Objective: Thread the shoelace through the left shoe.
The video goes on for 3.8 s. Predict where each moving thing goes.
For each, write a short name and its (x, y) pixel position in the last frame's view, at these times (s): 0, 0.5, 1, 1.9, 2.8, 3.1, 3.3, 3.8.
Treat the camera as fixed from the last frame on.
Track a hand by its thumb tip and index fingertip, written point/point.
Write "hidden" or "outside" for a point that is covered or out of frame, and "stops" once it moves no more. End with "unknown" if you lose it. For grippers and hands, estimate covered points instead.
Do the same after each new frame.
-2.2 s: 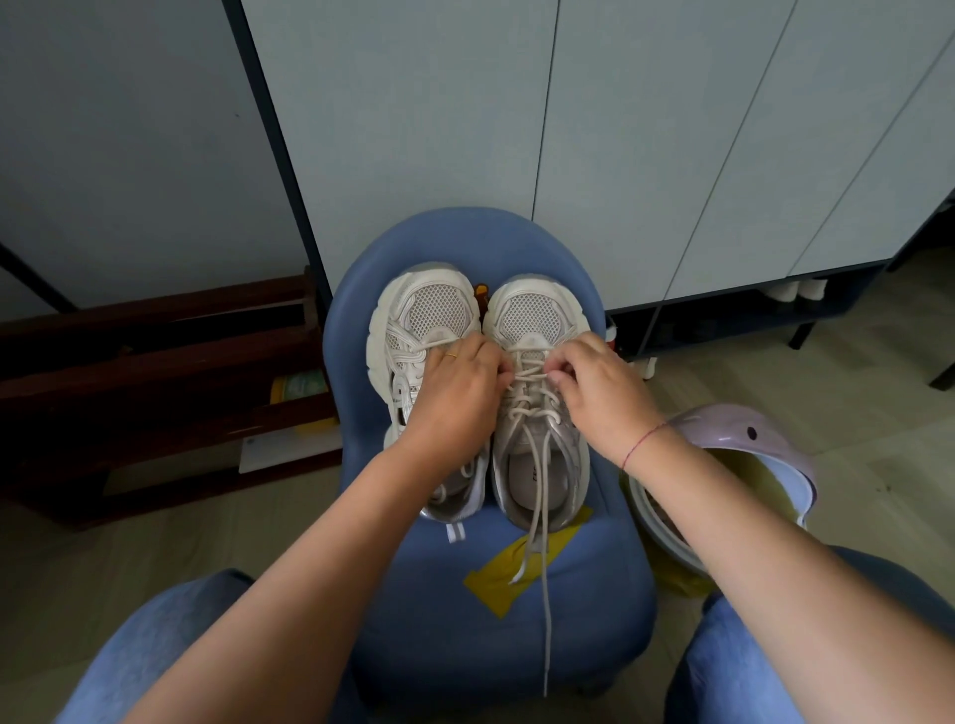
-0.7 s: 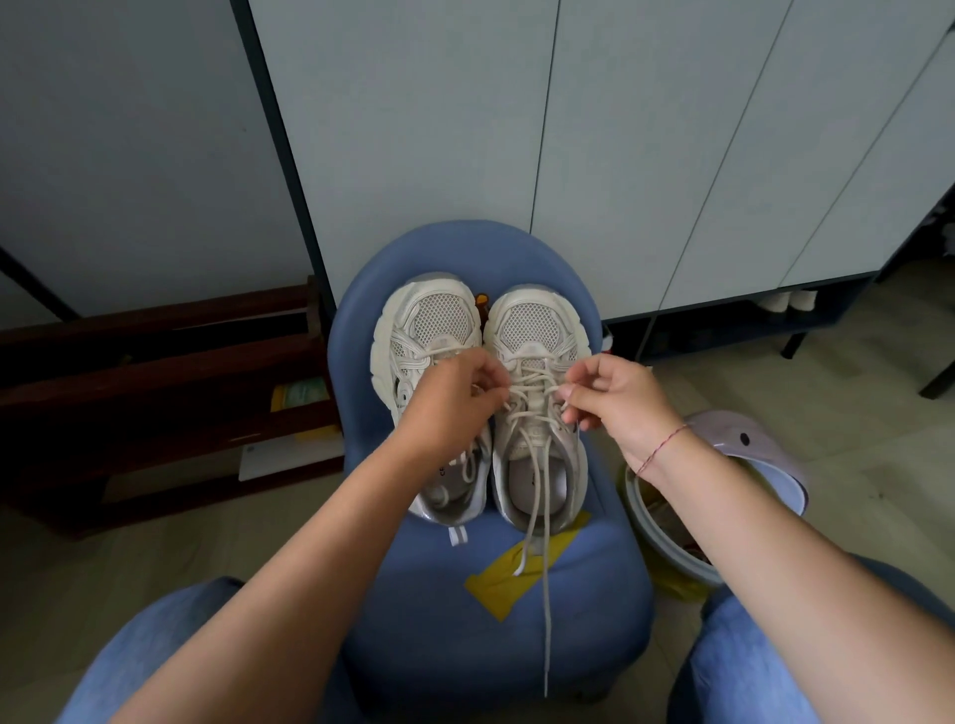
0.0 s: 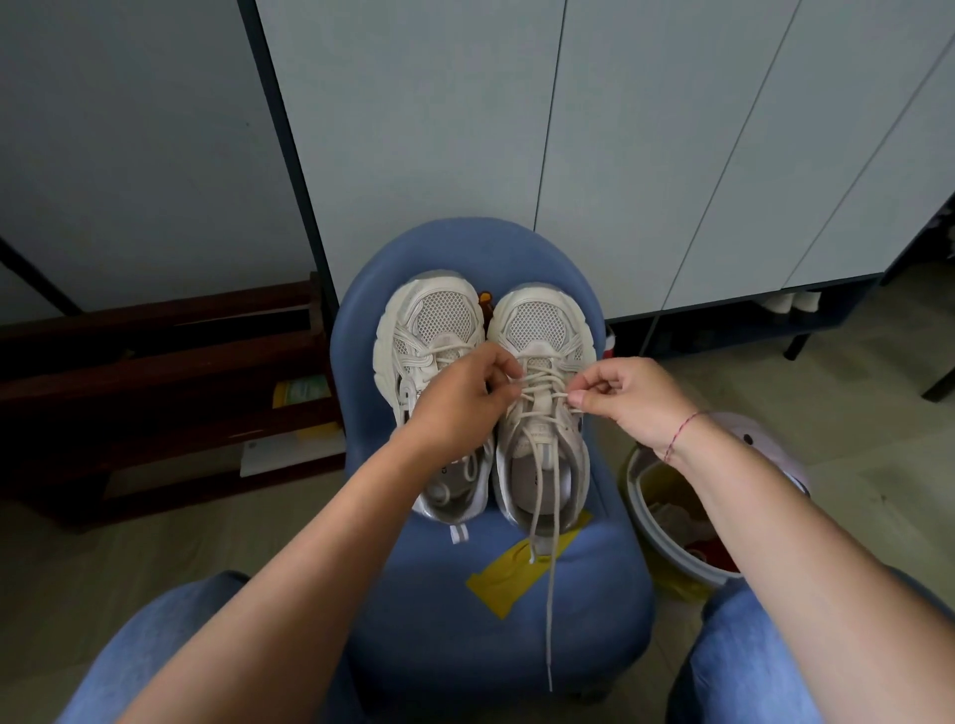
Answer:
white shoelace: (542, 406) (539, 405) (537, 420) (538, 409) (530, 412) (535, 416) (541, 430) (541, 422)
left hand: (518, 384)/(523, 376) (491, 371)/(501, 357) (528, 413)/(530, 397) (476, 383)/(488, 391) (474, 381)/(477, 398) (481, 349)/(492, 359) (528, 360)/(539, 368) (526, 349)/(538, 366)
right hand: (565, 398)/(566, 392) (585, 402)/(581, 401) (529, 418)/(537, 404) (576, 403)/(572, 405) (626, 378)/(618, 389) (573, 436)/(564, 459) (530, 477)/(525, 487) (552, 470)/(588, 443)

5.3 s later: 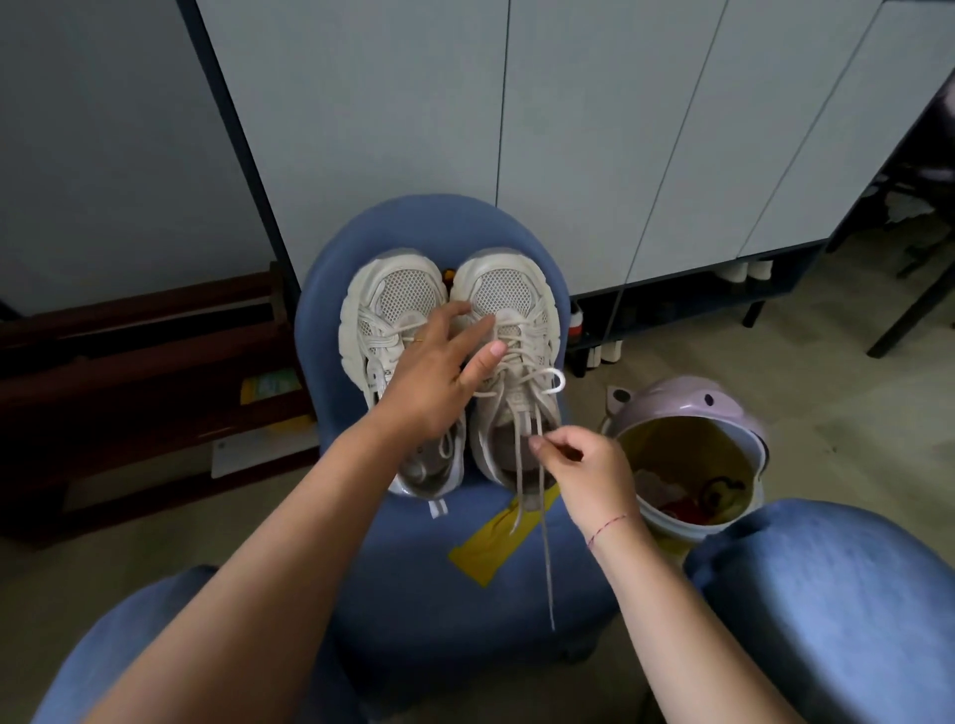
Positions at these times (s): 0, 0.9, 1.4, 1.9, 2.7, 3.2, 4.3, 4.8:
right hand: (531, 436)/(529, 447) (508, 434)/(510, 436) (507, 517)/(516, 536) (499, 593)/(504, 607) (548, 569)/(569, 608) (556, 427)/(530, 417) (560, 461)/(559, 413) (477, 431)/(472, 434)

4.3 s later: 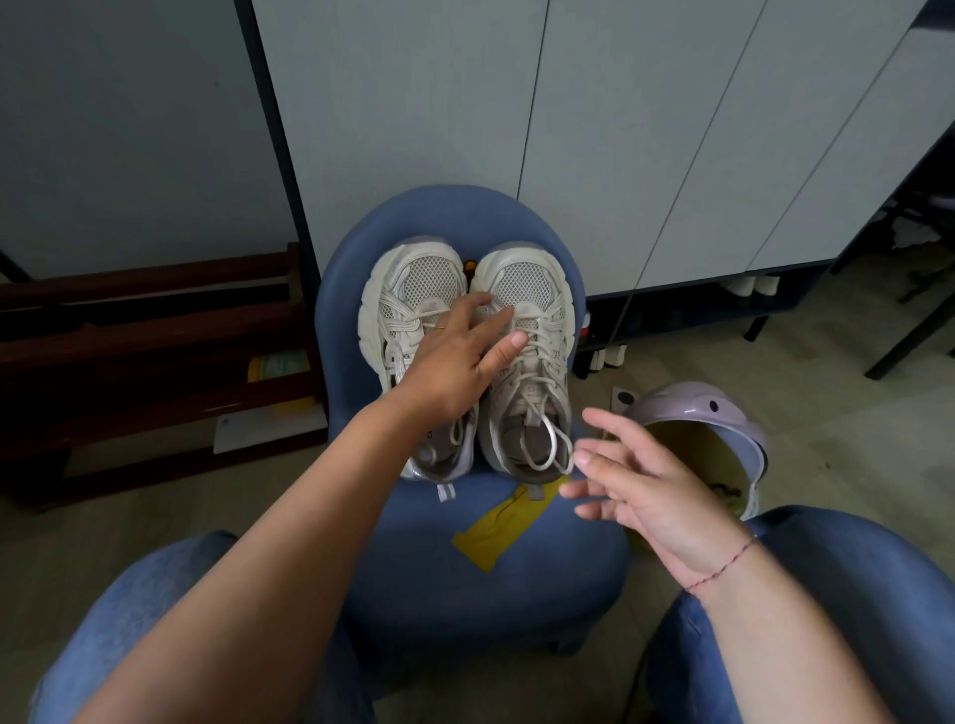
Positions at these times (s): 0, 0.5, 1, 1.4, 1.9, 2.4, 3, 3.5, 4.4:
white mesh sneaker: (413, 346) (413, 346) (413, 346) (413, 346) (429, 369) (420, 493) (422, 498) (268, 517) (96, 250)
white mesh sneaker: (525, 361) (525, 361) (525, 361) (525, 361) (528, 376) (531, 488) (527, 489) (427, 497) (202, 247)
white shoelace: (536, 391) (535, 382) (535, 374) (535, 374) (533, 367) (522, 437) (525, 443) (403, 449) (177, 205)
left hand: (520, 332)/(512, 305) (520, 335)/(511, 306) (523, 333)/(511, 305) (442, 338)/(362, 285) (463, 413)/(381, 342) (425, 442)/(425, 473) (478, 575)/(400, 471) (345, 584)/(285, 463) (144, 276)/(101, 241)
right hand: (573, 451)/(573, 406) (490, 419)/(485, 421) (531, 449)/(534, 414) (568, 405)/(576, 393) (537, 442)/(542, 383) (532, 466)/(524, 477) (504, 553)/(541, 468) (398, 575)/(438, 463) (162, 274)/(215, 219)

